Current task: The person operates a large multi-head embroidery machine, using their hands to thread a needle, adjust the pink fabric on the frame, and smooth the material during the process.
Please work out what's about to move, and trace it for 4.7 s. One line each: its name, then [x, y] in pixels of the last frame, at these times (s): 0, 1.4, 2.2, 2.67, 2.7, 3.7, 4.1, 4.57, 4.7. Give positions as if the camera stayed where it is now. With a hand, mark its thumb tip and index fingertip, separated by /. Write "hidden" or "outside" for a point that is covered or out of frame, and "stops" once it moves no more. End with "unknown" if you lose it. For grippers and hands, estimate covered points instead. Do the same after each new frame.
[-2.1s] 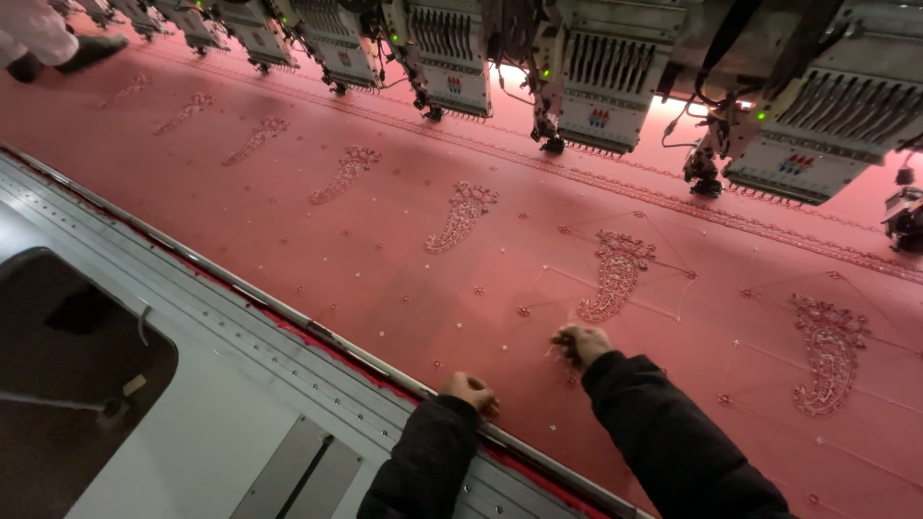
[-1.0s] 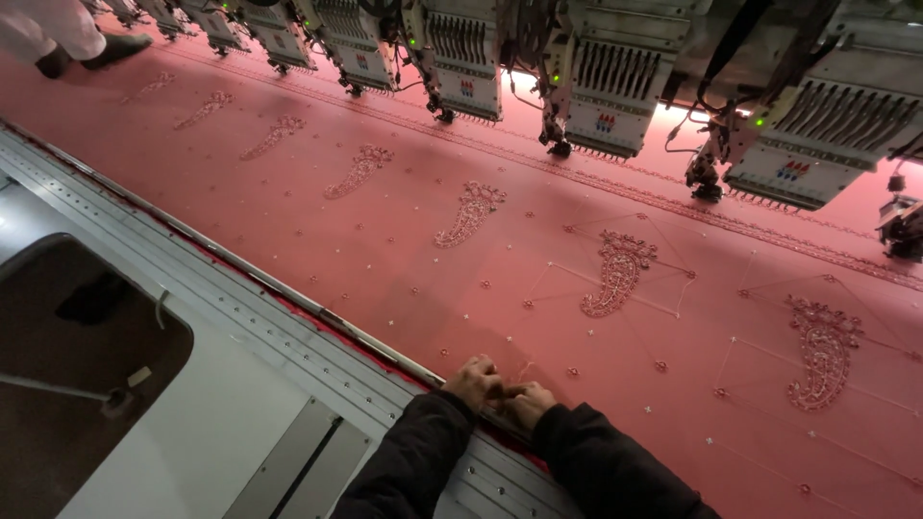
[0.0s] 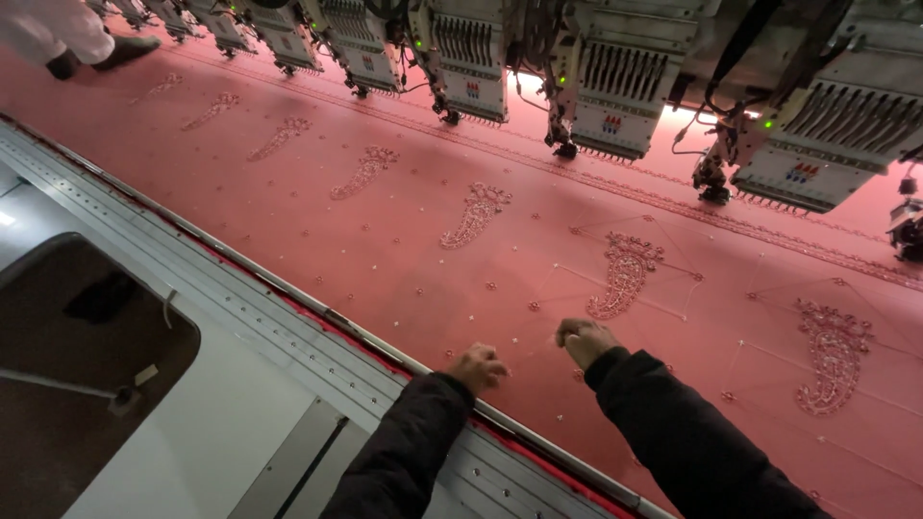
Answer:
bunch of loose pink thread: hidden [512, 368] [561, 346] hidden hidden hidden hidden [558, 327] [573, 325]
left hand: [505, 373]/[505, 368] [503, 378]/[502, 364] [553, 394]/[548, 350] [572, 391]/[589, 373] [554, 383]/[573, 368] [551, 333]/[518, 322] [536, 316]/[525, 316] [527, 323]/[515, 313] [542, 348]/[526, 332]
right hand: [566, 340]/[550, 344] [506, 387]/[503, 377] [556, 380]/[552, 348] [579, 359]/[586, 322] [570, 364]/[576, 326] [566, 384]/[556, 373] [576, 344]/[570, 335] [560, 318]/[551, 317] [579, 312]/[565, 317]

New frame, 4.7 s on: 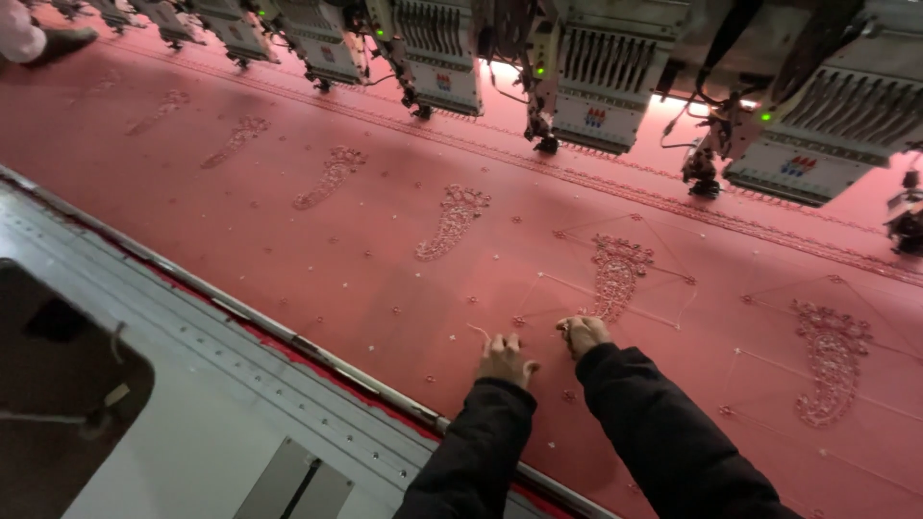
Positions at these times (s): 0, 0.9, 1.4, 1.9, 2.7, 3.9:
left hand: [532, 360]/[514, 344] [517, 336]/[522, 326] [534, 314]/[532, 317] [541, 329]/[542, 327] [532, 314]/[531, 304] [529, 318]/[526, 313]
right hand: [569, 319]/[555, 325] [557, 321]/[553, 330] [563, 326]/[557, 333] [555, 327]/[552, 331] [554, 328]/[550, 331] [550, 333]/[547, 329]

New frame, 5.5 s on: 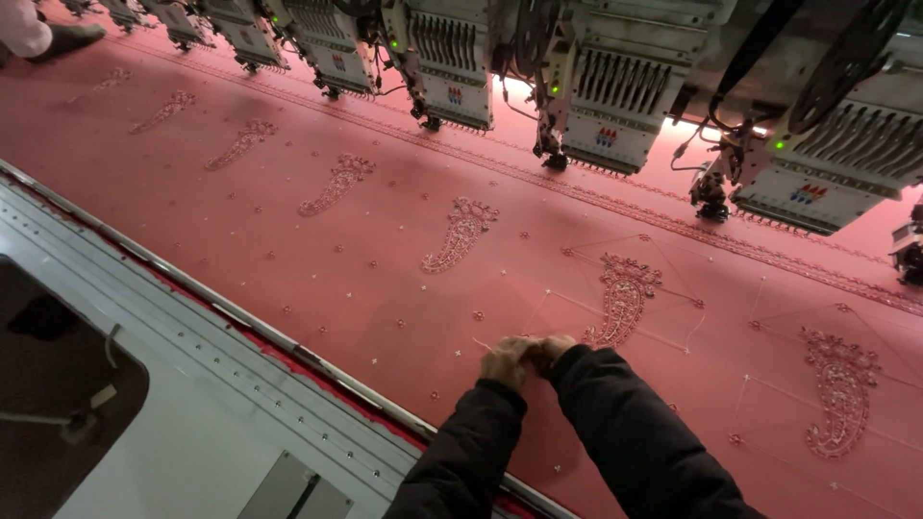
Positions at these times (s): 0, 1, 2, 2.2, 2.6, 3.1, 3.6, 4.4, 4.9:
bunch of loose pink thread: [522, 355] [664, 366] [609, 373] [598, 365] [627, 393] [697, 382] [645, 366] [680, 392] [700, 369]
left hand: [529, 360]/[539, 341] [508, 343]/[504, 341] [591, 325]/[600, 331] [594, 333]/[601, 335] [627, 370]/[637, 378] [621, 362]/[629, 359] [663, 381]/[664, 380] [654, 374]/[649, 372] [647, 367]/[646, 364]
right hand: [539, 371]/[537, 361] [663, 360]/[661, 355] [599, 367]/[608, 364] [598, 365]/[594, 365] [631, 406]/[618, 396] [701, 379]/[686, 368] [647, 350]/[642, 355] [677, 393]/[671, 386] [709, 356]/[698, 353]

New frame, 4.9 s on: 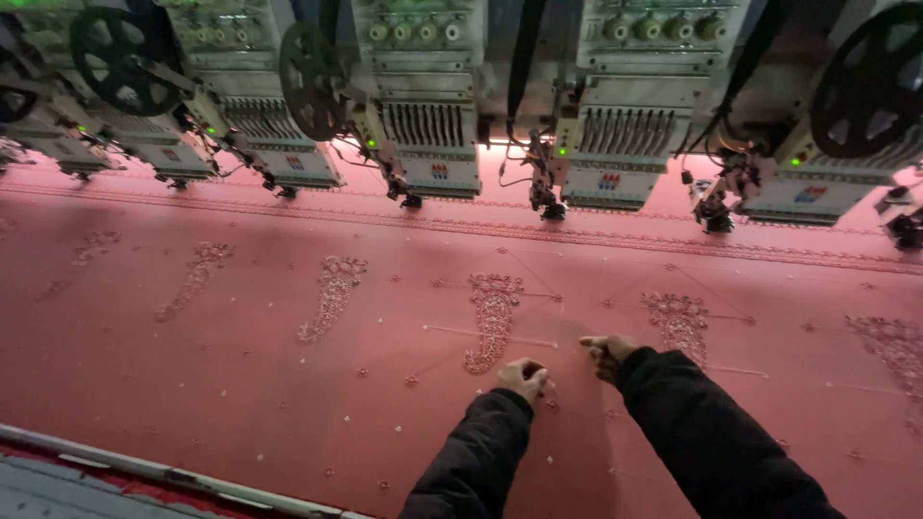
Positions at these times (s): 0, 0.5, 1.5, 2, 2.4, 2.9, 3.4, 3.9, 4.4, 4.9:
bunch of loose pink thread: [590, 350] [581, 350] [562, 349] [504, 362] hidden hidden hidden hidden hidden hidden
long pale pink thread strand: [490, 336] [490, 336] [490, 336] [490, 336] [490, 336] [497, 343] [513, 377] [513, 368] [512, 358] [502, 365]
left hand: [542, 365]/[542, 362] [541, 374]/[545, 361] [509, 370]/[510, 365] [494, 360]/[496, 353] [477, 362]/[477, 350] [446, 361]/[456, 350] [434, 365]/[436, 352] [485, 362]/[466, 354] [477, 364]/[476, 369] [475, 378]/[480, 374]
right hand: [593, 337]/[585, 337] [562, 321]/[557, 311] [566, 346]/[556, 342] [509, 368]/[512, 379] [513, 347]/[535, 331] [500, 347]/[500, 351] [527, 379]/[518, 373] [508, 355]/[512, 332] [536, 347]/[530, 348] [515, 357]/[509, 359]

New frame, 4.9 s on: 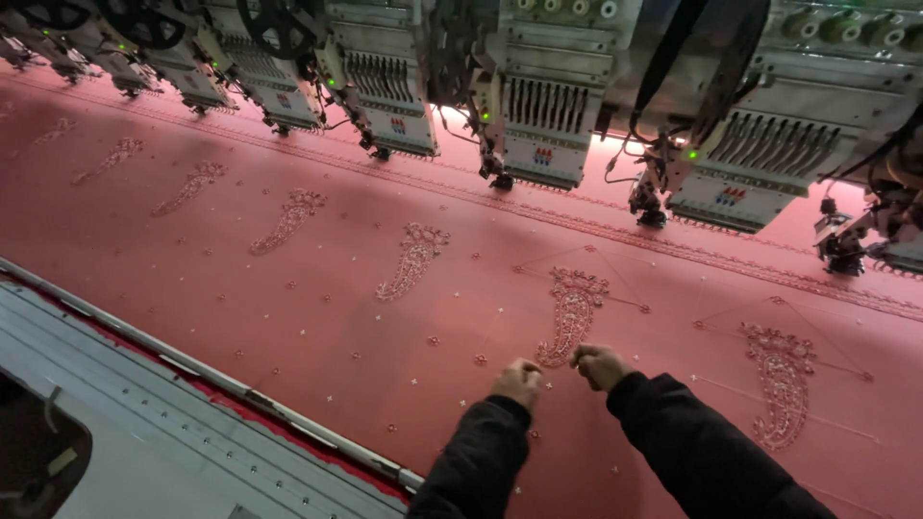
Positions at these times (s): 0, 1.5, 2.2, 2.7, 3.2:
left hand: [533, 372]/[537, 369] [505, 361]/[499, 368] [577, 340]/[579, 349] [578, 276]/[578, 280] [583, 252]/[592, 255]
right hand: [578, 360]/[570, 361] [515, 338]/[508, 339] [638, 295]/[639, 307] [596, 276]/[604, 276] [590, 280]/[586, 285]

